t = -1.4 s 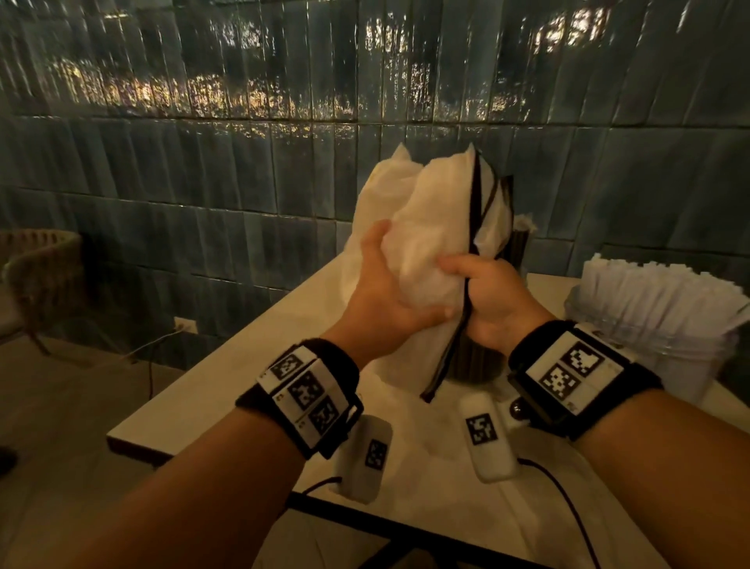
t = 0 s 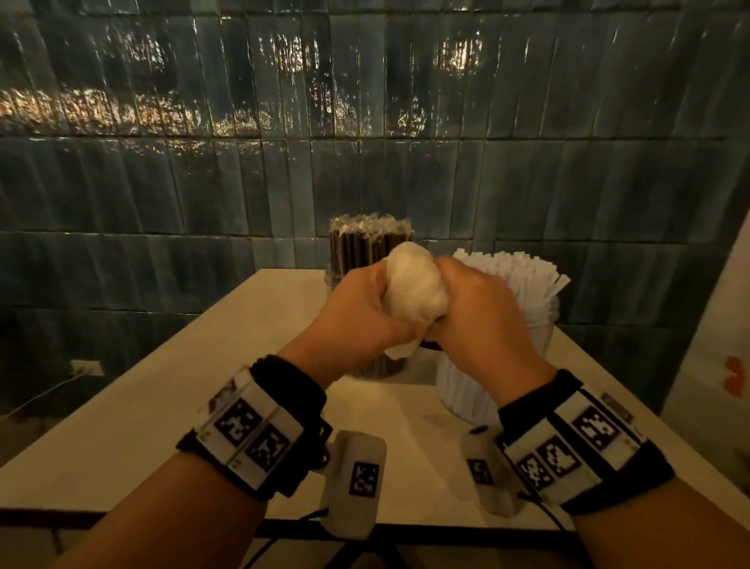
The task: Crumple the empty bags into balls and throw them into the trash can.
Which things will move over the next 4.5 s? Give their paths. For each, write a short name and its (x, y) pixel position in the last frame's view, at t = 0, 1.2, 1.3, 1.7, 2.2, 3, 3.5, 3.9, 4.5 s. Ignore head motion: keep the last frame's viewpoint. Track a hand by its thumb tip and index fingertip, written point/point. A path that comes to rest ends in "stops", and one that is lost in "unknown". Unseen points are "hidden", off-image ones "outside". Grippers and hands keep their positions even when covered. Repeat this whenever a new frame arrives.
white plastic bag with black strip: (414, 291) outside outside outside outside outside outside hidden hidden
left hand: (432, 322)/(433, 277) outside outside outside outside outside outside (732, 555)/(741, 482) (428, 315)/(420, 246)
right hand: (416, 301)/(419, 275) outside outside outside outside outside outside (722, 546)/(677, 469) (458, 341)/(467, 245)

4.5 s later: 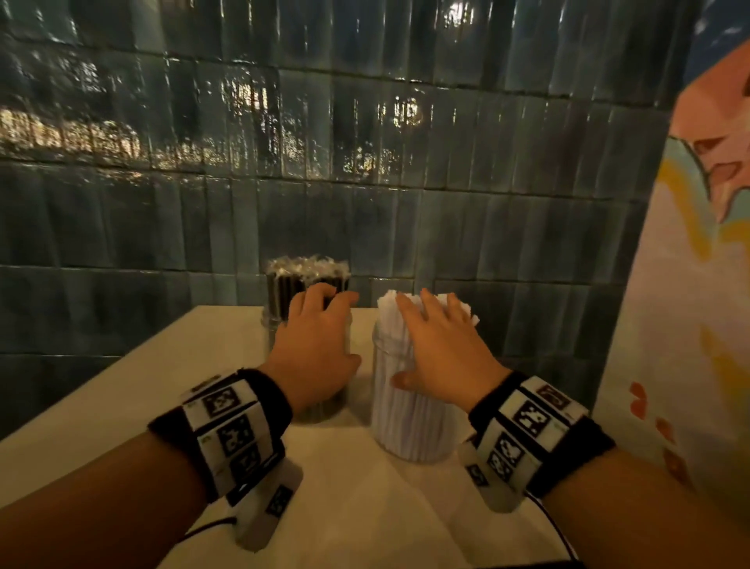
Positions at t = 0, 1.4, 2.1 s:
clear container of black straws: (307, 338) (310, 306) (313, 298)
clear container of white wrapped straws: (418, 375) (376, 315) (371, 309)
left hand: (360, 358)/(353, 291) (302, 303)/(309, 253) (306, 295)/(312, 249)
right hand: (388, 382)/(397, 290) (377, 309)/(367, 265) (369, 306)/(360, 263)

